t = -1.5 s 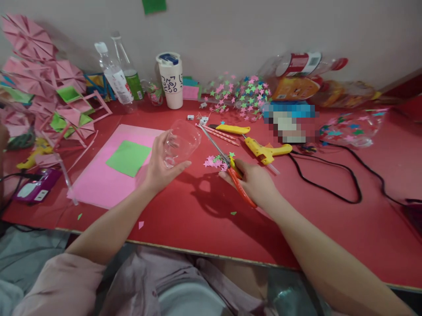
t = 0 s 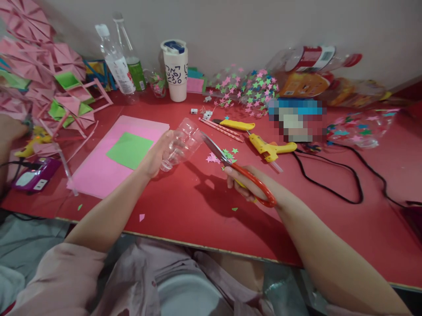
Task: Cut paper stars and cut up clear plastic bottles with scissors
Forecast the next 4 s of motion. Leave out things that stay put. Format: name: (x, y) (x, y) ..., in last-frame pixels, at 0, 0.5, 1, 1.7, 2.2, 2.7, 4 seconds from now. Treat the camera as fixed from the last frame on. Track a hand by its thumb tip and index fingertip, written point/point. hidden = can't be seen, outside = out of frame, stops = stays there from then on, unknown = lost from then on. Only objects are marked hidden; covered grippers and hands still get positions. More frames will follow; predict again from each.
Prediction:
left hand: (169, 132)/(183, 136) (184, 150)/(181, 130) (188, 169)/(178, 127) (188, 161)/(179, 127) (190, 166)/(184, 132) (185, 164)/(184, 133) (168, 134)/(180, 136)
right hand: (220, 167)/(231, 185) (221, 170)/(235, 179) (221, 169)/(235, 173) (219, 172)/(237, 182) (219, 173)/(233, 186) (219, 173)/(235, 185) (216, 175)/(234, 186)

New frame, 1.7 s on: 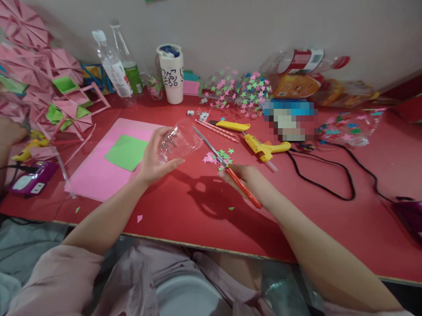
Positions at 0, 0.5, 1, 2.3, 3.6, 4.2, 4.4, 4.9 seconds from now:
clear plastic bottle top half: (180, 142) (182, 145) (181, 144) (178, 140) (178, 148) (177, 149) (177, 150) (173, 151)
left hand: (184, 161)/(175, 128) (186, 166)/(180, 133) (181, 164)/(180, 134) (164, 135)/(177, 138) (168, 137)/(181, 144) (165, 134)/(183, 147) (164, 133)/(186, 150) (161, 130)/(188, 152)

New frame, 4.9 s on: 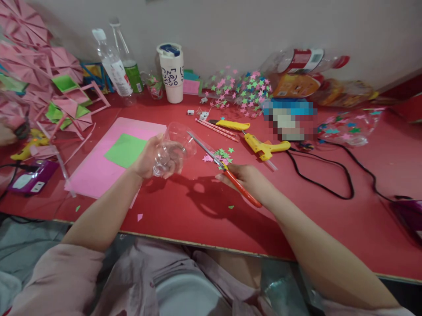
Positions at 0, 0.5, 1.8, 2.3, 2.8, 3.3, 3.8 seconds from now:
clear plastic bottle top half: (173, 150) (174, 138) (179, 146) (176, 149) (173, 148) (178, 145) (174, 146)
left hand: (162, 129)/(188, 151) (169, 139)/(174, 130) (173, 142)/(183, 139) (165, 138)/(185, 144) (161, 130)/(184, 141) (169, 137)/(180, 142) (161, 131)/(177, 144)

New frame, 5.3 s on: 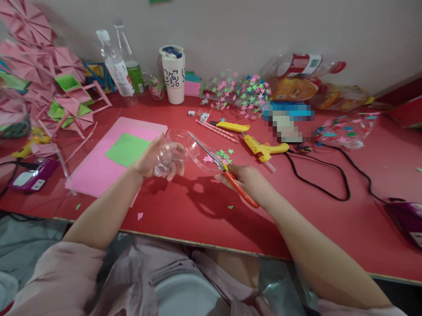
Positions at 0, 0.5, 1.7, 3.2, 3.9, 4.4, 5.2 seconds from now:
scissors with yellow and orange handles: (221, 166) (223, 166) (222, 165) (224, 162) (226, 149) (228, 139) (254, 127)
clear plastic bottle top half: (173, 154) (176, 148) (176, 150) (173, 141) (172, 137) (197, 154) (213, 132)
left hand: (162, 130)/(190, 153) (167, 135)/(184, 139) (164, 134)/(189, 147) (163, 130)/(180, 134) (168, 132)/(177, 134) (194, 164)/(191, 133) (192, 140)/(188, 133)
right hand: (212, 174)/(230, 181) (214, 172)/(231, 180) (213, 172)/(231, 180) (213, 171)/(236, 177) (215, 157)/(231, 167) (211, 153)/(215, 161) (232, 141)/(237, 147)

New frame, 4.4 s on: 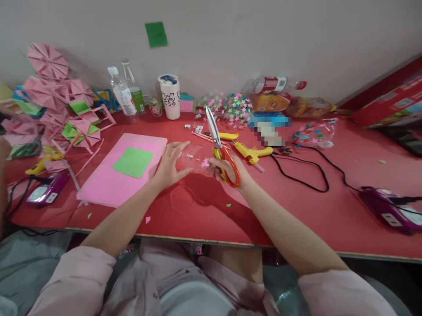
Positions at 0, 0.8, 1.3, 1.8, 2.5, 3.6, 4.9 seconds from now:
scissors with yellow and orange handles: (220, 147) (240, 136) (214, 163) (212, 165) (215, 162) (210, 173) (209, 174)
clear plastic bottle top half: (195, 161) (207, 141) (200, 156) (176, 144) (175, 145) (174, 140) (173, 140)
left hand: (193, 170)/(189, 143) (191, 149)/(186, 144) (192, 152)/(202, 155) (174, 151)/(179, 139) (175, 151)/(176, 142) (183, 154)/(169, 130) (170, 142)/(170, 129)
right hand: (207, 158)/(211, 165) (223, 148)/(228, 152) (212, 170)/(218, 170) (204, 174)/(220, 175) (206, 166)/(218, 174) (202, 181)/(217, 188) (201, 180)/(219, 189)

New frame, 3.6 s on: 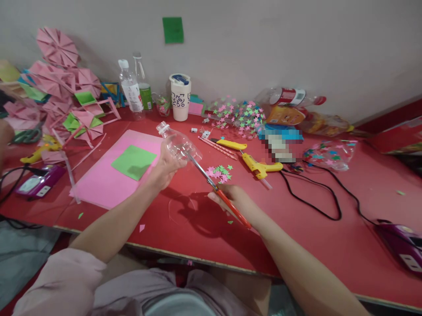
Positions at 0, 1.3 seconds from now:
left hand: (187, 161)/(175, 133) (175, 147)/(176, 132)

